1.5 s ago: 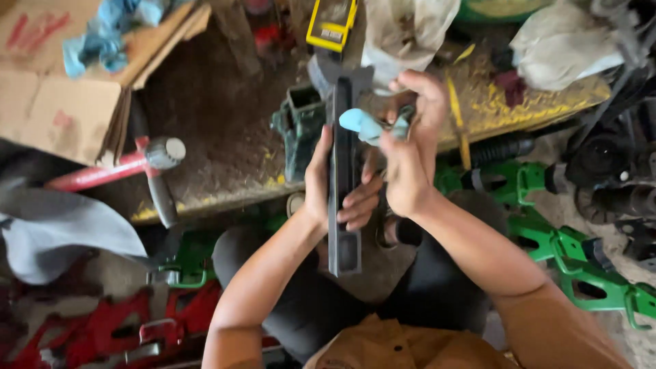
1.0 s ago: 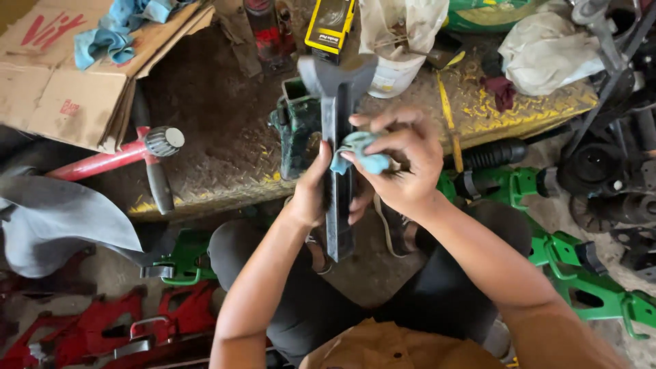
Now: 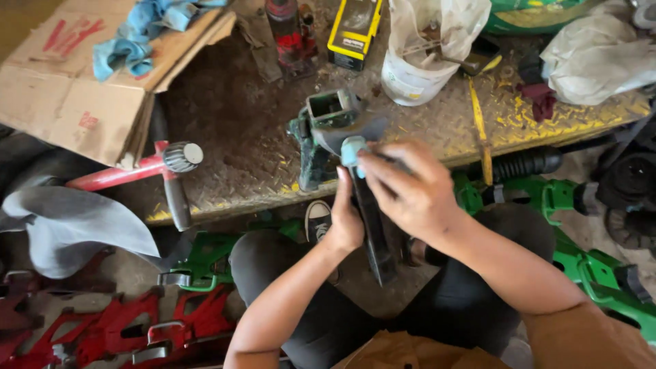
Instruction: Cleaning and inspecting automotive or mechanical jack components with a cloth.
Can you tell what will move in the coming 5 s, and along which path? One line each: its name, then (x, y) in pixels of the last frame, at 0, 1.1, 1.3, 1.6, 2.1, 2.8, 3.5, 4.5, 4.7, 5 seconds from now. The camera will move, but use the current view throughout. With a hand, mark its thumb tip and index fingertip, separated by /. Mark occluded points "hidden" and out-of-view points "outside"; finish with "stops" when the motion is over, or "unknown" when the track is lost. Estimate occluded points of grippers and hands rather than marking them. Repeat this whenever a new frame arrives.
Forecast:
gray toothed jack stand ratchet bar: (363, 190) (347, 182) (349, 182) (346, 170) (304, 166) (243, 182) (222, 194) (351, 196) (343, 186) (357, 195)
small light blue cloth: (354, 154) (371, 139) (354, 165) (336, 162) (317, 187) (318, 216) (328, 216) (343, 174) (335, 197) (367, 171)
left hand: (337, 172)/(379, 166) (338, 187)/(369, 176) (334, 187)/(365, 181) (341, 187)/(350, 176) (282, 174)/(320, 162) (202, 191)/(252, 163) (155, 207)/(223, 182) (320, 191)/(337, 153) (300, 183)/(334, 147) (340, 214)/(337, 161)
right hand: (370, 168)/(364, 156) (386, 158)/(383, 131) (378, 168)/(363, 152) (342, 183)/(344, 150) (336, 198)/(318, 181) (335, 232)/(322, 219) (340, 230)/(334, 219) (357, 180)/(346, 167) (357, 213)/(338, 194) (381, 183)/(375, 174)

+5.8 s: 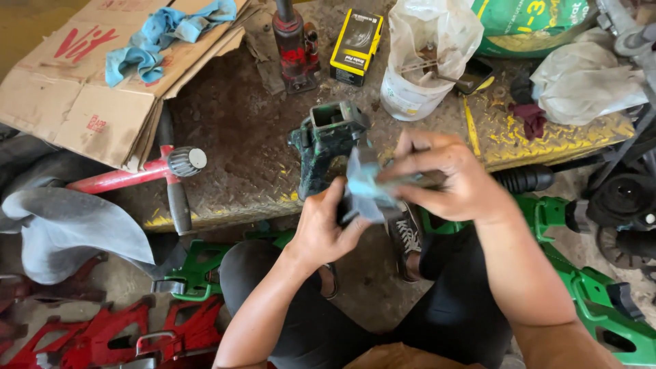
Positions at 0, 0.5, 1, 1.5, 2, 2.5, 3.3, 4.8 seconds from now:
gray toothed jack stand ratchet bar: (361, 203) (363, 195) (309, 205) (290, 195) (251, 177) (246, 201) (261, 201) (287, 188)
small light blue cloth: (369, 186) (374, 141) (325, 207) (318, 232) (344, 183) (333, 189) (354, 254) (337, 246)
left hand: (374, 219)/(356, 193) (367, 220)/(356, 187) (293, 208)/(322, 186) (241, 177)/(286, 171) (170, 182)/(201, 151) (156, 210)/(195, 174) (188, 177)/(210, 156) (224, 182)/(275, 152)
right hand: (393, 183)/(385, 164) (388, 162)/(378, 142) (352, 220)/(345, 202) (341, 254)/(319, 236) (353, 219)/(337, 200) (345, 191)/(332, 190) (351, 273)/(350, 271) (357, 257)/(326, 247)

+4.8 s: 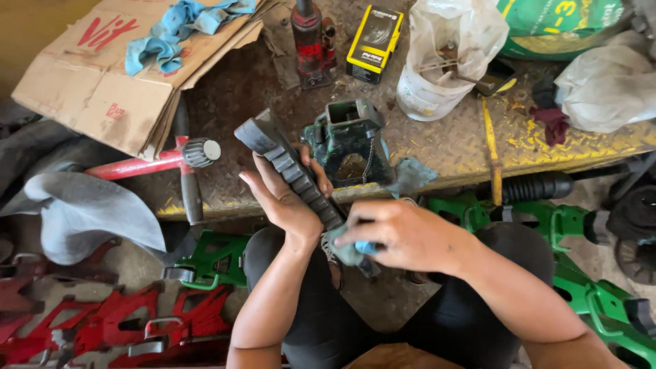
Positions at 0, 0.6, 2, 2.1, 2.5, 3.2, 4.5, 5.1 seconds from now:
gray toothed jack stand ratchet bar: (301, 184) (302, 185) (327, 184) (329, 186) (336, 175) (337, 179) (343, 182) (351, 190)
small light blue cloth: (348, 246) (356, 211) (358, 182) (357, 190) (378, 186) (388, 162) (351, 206) (371, 178)
left hand: (240, 176)/(291, 149) (240, 173)/(270, 137) (288, 186)/(313, 163) (293, 189)/(316, 158) (337, 196)/(333, 169) (327, 186)/(310, 160) (307, 180)/(330, 143) (331, 185)/(346, 155)
right hand: (369, 259)/(338, 247) (347, 226)/(334, 210) (349, 190)/(344, 170) (348, 192)/(344, 174) (362, 192)/(364, 173) (372, 177)/(379, 161) (369, 213)/(363, 206) (359, 184)/(374, 168)

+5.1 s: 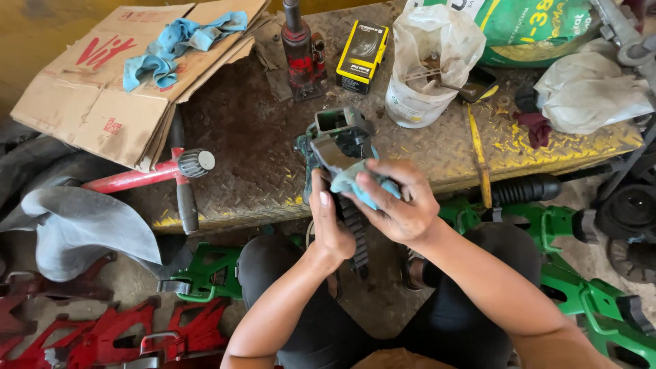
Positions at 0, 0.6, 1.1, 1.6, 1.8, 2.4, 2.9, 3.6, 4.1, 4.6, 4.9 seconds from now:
gray toothed jack stand ratchet bar: (343, 197) (339, 184) (365, 215) (383, 235) (379, 237) (365, 222) (316, 217) (346, 237) (303, 224) (298, 224) (303, 208)
small light blue cloth: (361, 183) (365, 190) (387, 187) (391, 182) (390, 190) (377, 172) (360, 203) (348, 182) (364, 323) (347, 322) (339, 284)
left hand: (323, 193)/(337, 164) (349, 193)/(334, 170) (367, 229)/(347, 216) (378, 251)/(361, 231) (379, 256)/(370, 216) (377, 236)/(364, 204) (272, 229)/(301, 156) (295, 163)/(354, 146) (248, 154)/(295, 124) (244, 151)/(288, 124) (244, 154)/(277, 124)
right hand: (350, 190)/(362, 174) (373, 189)/(366, 174) (385, 193)/(377, 174) (390, 182)/(381, 166) (387, 195)/(372, 191) (374, 180)/(359, 172) (347, 210)/(339, 197) (346, 180)/(342, 166) (382, 336)/(356, 324) (370, 339)/(343, 325) (345, 298)/(326, 282)

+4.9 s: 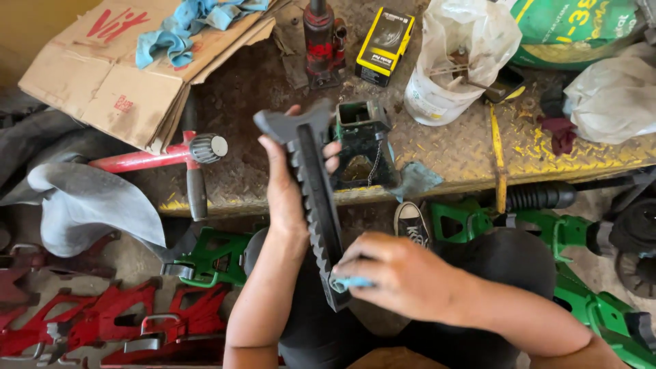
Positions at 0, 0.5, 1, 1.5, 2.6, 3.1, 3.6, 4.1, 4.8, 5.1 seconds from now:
gray toothed jack stand ratchet bar: (316, 200) (334, 206) (354, 227) (366, 227) (358, 218) (357, 219) (354, 214) (357, 215) (317, 199) (288, 197)
small light blue cloth: (351, 282) (352, 257) (362, 204) (398, 173) (413, 149) (389, 166) (377, 168) (378, 168) (351, 228) (359, 255)
left hand: (259, 139)/(294, 110) (287, 147)/(329, 119) (316, 151)/(359, 134) (337, 154)/(377, 142) (318, 157)/(358, 137) (326, 155)/(356, 133) (321, 160)/(343, 137) (327, 162)/(344, 141) (267, 156)/(288, 125) (216, 153)/(253, 111)
right hand: (355, 297)/(337, 279) (358, 278)/(344, 267) (374, 230)/(365, 212) (384, 192)/(378, 173) (412, 157)/(399, 145) (381, 177)/(373, 158) (368, 181)/(361, 161) (369, 169)/(366, 154) (359, 245)/(348, 237) (367, 270)/(356, 263)

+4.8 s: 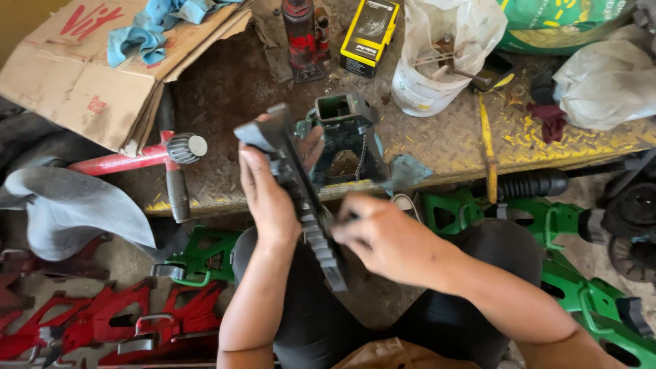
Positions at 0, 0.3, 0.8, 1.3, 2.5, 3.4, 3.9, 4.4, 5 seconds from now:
gray toothed jack stand ratchet bar: (299, 195) (270, 194) (285, 175) (316, 177) (335, 188) (322, 182) (298, 178) (311, 175) (268, 192)
small light blue cloth: (336, 222) (344, 250) (335, 212) (364, 178) (350, 177) (337, 193) (326, 197) (331, 201) (375, 217)
left hand: (243, 152)/(266, 119) (190, 151)/(228, 105) (212, 155)/(242, 112) (323, 184)/(289, 175) (297, 165)/(335, 136) (256, 199)/(331, 143) (224, 192)/(278, 138) (247, 182)/(302, 145) (142, 192)/(193, 142)
right hand: (345, 240)/(333, 232) (352, 265)/(341, 258) (328, 229)/(315, 217) (352, 178)/(348, 167) (355, 180)/(348, 165) (344, 204)/(329, 192) (337, 211)/(323, 191) (345, 207)/(328, 191) (385, 227)/(367, 216)

